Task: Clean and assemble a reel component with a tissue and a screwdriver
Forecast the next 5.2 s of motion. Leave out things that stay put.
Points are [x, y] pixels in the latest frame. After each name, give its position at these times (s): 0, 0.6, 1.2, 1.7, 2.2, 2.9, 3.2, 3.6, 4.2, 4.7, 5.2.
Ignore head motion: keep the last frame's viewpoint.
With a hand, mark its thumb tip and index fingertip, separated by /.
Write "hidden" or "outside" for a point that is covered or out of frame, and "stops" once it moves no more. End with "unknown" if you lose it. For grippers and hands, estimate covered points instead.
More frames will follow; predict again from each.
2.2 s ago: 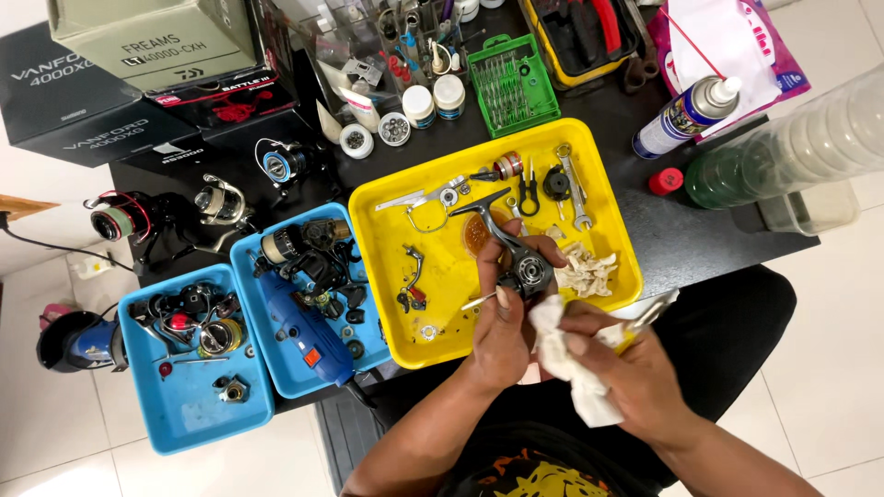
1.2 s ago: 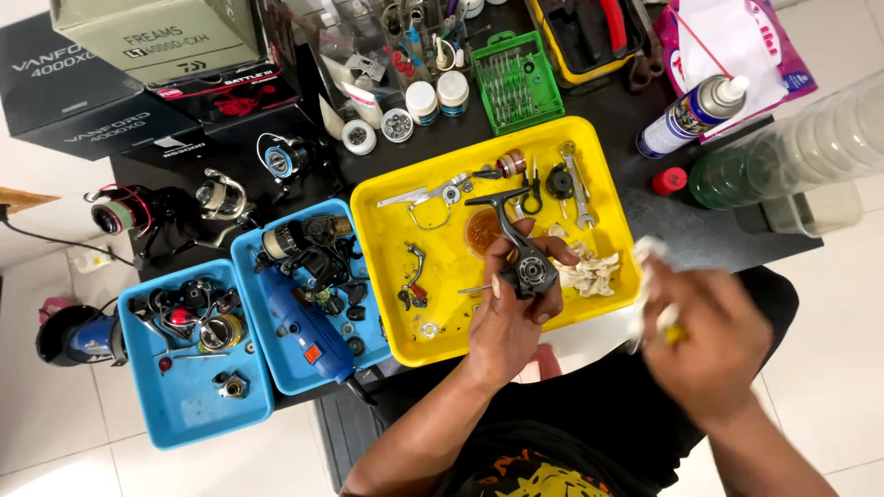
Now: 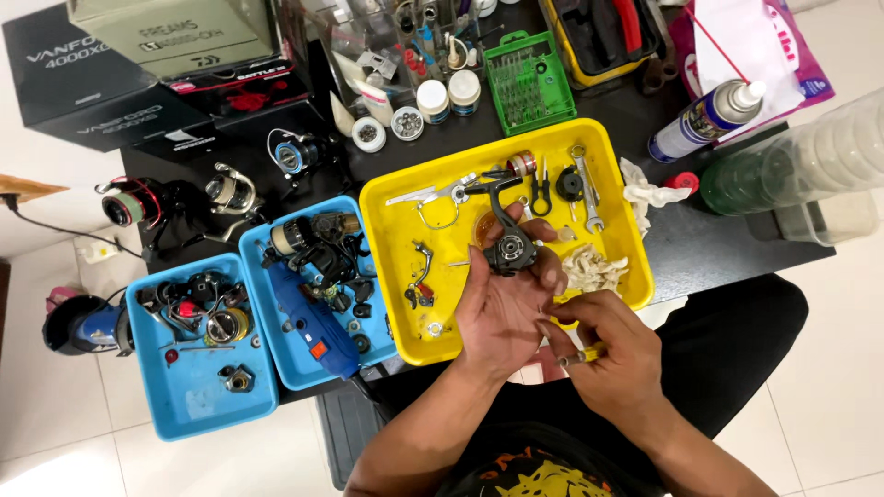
dark fishing reel body: [511, 247] [521, 256] [516, 262] [524, 279] [536, 293] [536, 296] [540, 292] [548, 291] [617, 312] [607, 305] [607, 305]
yellow-handled screwdriver: [583, 355] [564, 347] [611, 335] [640, 343] [612, 367] [604, 343] [608, 327] [622, 312] [686, 334] [676, 327] [670, 324]
left hand: [474, 247]/[521, 209] [484, 265]/[524, 220] [480, 268]/[516, 221] [497, 304]/[517, 239] [517, 325]/[531, 252] [534, 335]/[533, 264] [527, 325]/[536, 264] [536, 319]/[547, 262] [606, 333]/[627, 291] [590, 323]/[615, 281] [591, 326]/[615, 282]
right hand: [543, 322]/[554, 314] [556, 328]/[554, 310] [561, 322]/[564, 325] [580, 328]/[583, 328] [566, 330]/[575, 322] [560, 326]/[569, 332] [556, 327]/[565, 329] [567, 326]/[581, 320] [631, 345]/[646, 337] [621, 340]/[642, 335] [618, 333]/[640, 336]

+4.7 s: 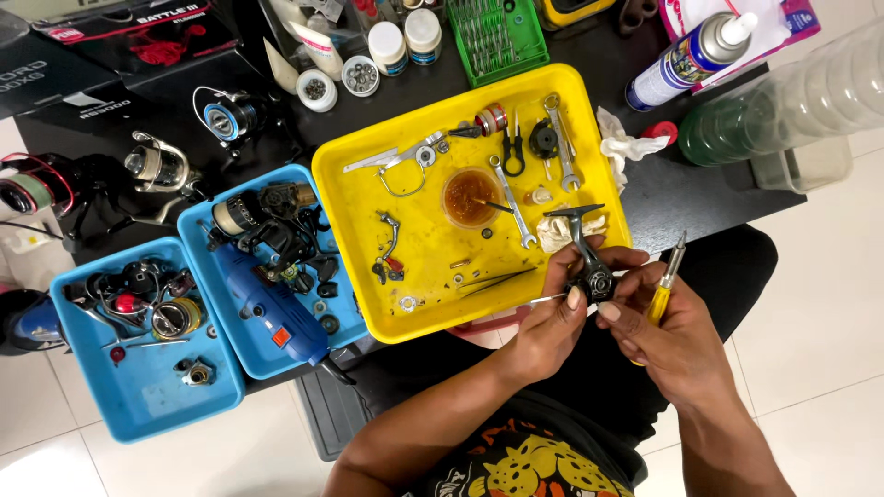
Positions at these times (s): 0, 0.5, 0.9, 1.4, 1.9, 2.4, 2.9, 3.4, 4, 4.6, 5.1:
dark fishing reel body: [594, 276] [593, 276] [584, 272] [544, 262] [493, 258] [492, 256] [494, 259] [488, 255] [485, 253] [478, 253] [457, 250]
yellow-handled screwdriver: [663, 293] [657, 290] [648, 284] [627, 283] [585, 292] [581, 292] [578, 293] [567, 293] [559, 289] [546, 286] [525, 272]
left hand: [576, 297]/[601, 248] [578, 300]/[601, 249] [566, 292]/[591, 245] [521, 270]/[546, 232] [486, 275]/[508, 220] [491, 274]/[507, 218] [500, 276]/[511, 220] [495, 271]/[503, 220] [492, 270]/[499, 221] [483, 270]/[491, 224] [462, 261]/[471, 213]
right hand: [605, 310]/[627, 303] [602, 302]/[626, 304] [596, 299]/[616, 297] [615, 307]/[606, 298] [611, 306]/[599, 282] [611, 296]/[592, 280] [603, 309]/[603, 282] [609, 302]/[604, 298] [569, 303]/[602, 298] [603, 283]/[580, 292] [558, 281]/[567, 269]

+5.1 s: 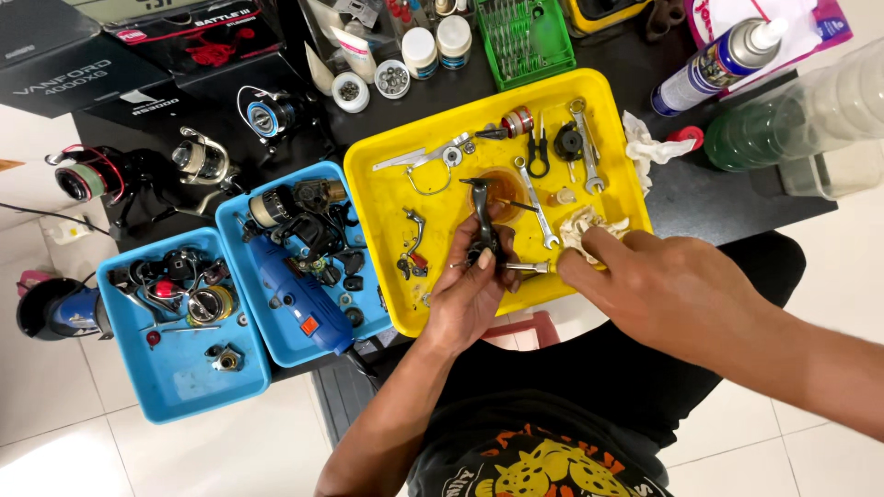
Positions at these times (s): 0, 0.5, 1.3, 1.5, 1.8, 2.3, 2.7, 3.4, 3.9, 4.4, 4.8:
dark fishing reel body: [486, 244] [488, 240] [498, 241] [501, 240] [506, 243] [507, 243] [506, 243] [459, 260] [489, 263] [533, 266] [531, 266]
yellow-handled screwdriver: [552, 268] [553, 263] [561, 262] [559, 265] [570, 272] [571, 271] [572, 269] [559, 262] [599, 254] [595, 274] [607, 282]
left hand: [491, 255]/[500, 210] [493, 250]/[502, 208] [505, 249]/[513, 206] [506, 250]/[516, 209] [511, 255]/[522, 211] [516, 254]/[522, 209] [514, 255]/[517, 210] [462, 286]/[470, 227] [497, 288]/[504, 230] [565, 279]/[554, 237] [560, 281]/[546, 236]
right hand: [585, 278]/[595, 266] [601, 268]/[599, 269] [615, 268]/[604, 264] [615, 271]/[594, 258] [590, 280]/[606, 272] [582, 284]/[606, 275] [583, 284]/[598, 278] [570, 273]/[567, 263] [589, 266]/[589, 256] [588, 277]/[584, 265] [584, 285]/[576, 269]

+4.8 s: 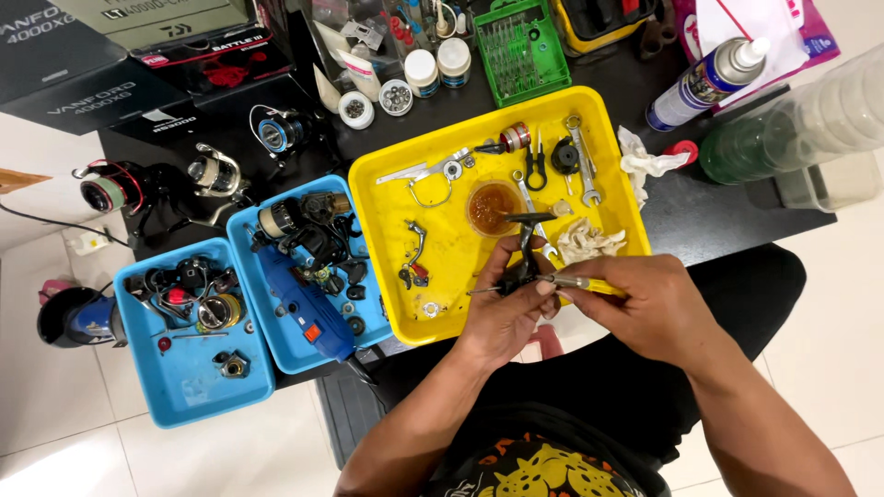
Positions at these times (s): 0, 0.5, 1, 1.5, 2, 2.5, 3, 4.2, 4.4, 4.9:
dark fishing reel body: [522, 271] [525, 270] [538, 274] [545, 284] [545, 289] [547, 296] stops
left hand: [549, 285]/[537, 242] [537, 279]/[541, 239] [531, 291]/[555, 239] [560, 312]/[564, 246] [562, 316]/[563, 260] [566, 322]/[565, 262] [565, 331]/[573, 266] [573, 328]/[573, 275] [572, 327]/[569, 267] [560, 323]/[565, 272]
right hand: [570, 287]/[562, 272] [568, 286]/[565, 273] [562, 282]/[564, 273] [566, 291]/[557, 287] [567, 303]/[567, 287] [569, 311]/[572, 296] [571, 317]/[573, 302] [571, 311]/[584, 303] [569, 314]/[583, 307] [565, 313]/[575, 305]

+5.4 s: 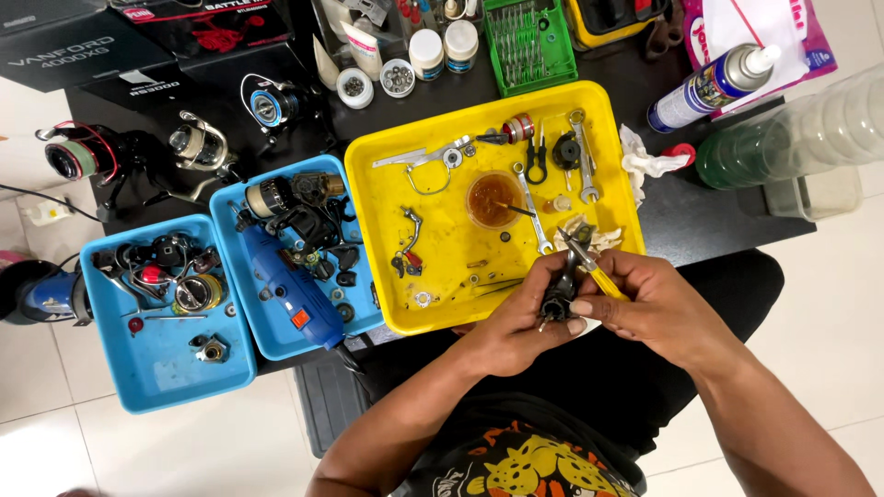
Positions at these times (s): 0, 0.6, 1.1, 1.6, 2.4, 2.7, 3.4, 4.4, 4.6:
dark fishing reel body: [558, 294] [555, 293] [536, 281] [518, 278] stops
yellow-handled screwdriver: [598, 275] [596, 276] [609, 286] [597, 307] [597, 312] [597, 314] [599, 312] stops
left hand: [573, 320]/[585, 270] [572, 320]/[585, 270] [558, 310]/[561, 257] [543, 301]/[542, 249] [543, 303]/[545, 254] [542, 299]/[542, 250] stops
right hand: [575, 306]/[585, 300] [572, 309]/[580, 301] [607, 313]/[603, 288] [611, 317]/[604, 295] [610, 321]/[601, 294] [607, 327]/[605, 292] [608, 327]/[611, 298] [608, 321]/[619, 312] [603, 320]/[623, 310]

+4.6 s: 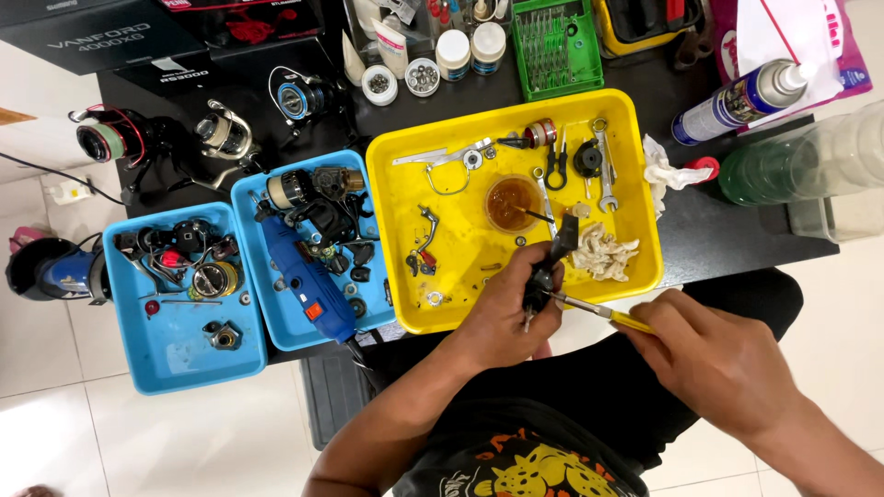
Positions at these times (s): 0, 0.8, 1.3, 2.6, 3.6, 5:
dark fishing reel body: [540, 284] [507, 284] [506, 276] [497, 286] [493, 288] [490, 290]
yellow-handled screwdriver: [616, 316] [567, 310] [563, 301] [559, 309] [555, 311] [557, 322]
left hand: [558, 301]/[557, 257] [523, 299]/[527, 256] [523, 291]/[519, 254] [513, 299]/[516, 254] [507, 304]/[508, 261] [503, 309]/[508, 265]
right hand: [622, 330]/[644, 321] [584, 318]/[588, 312] [578, 313]/[577, 297] [573, 325]/[570, 300] [568, 326]/[566, 309] [565, 338]/[561, 321]

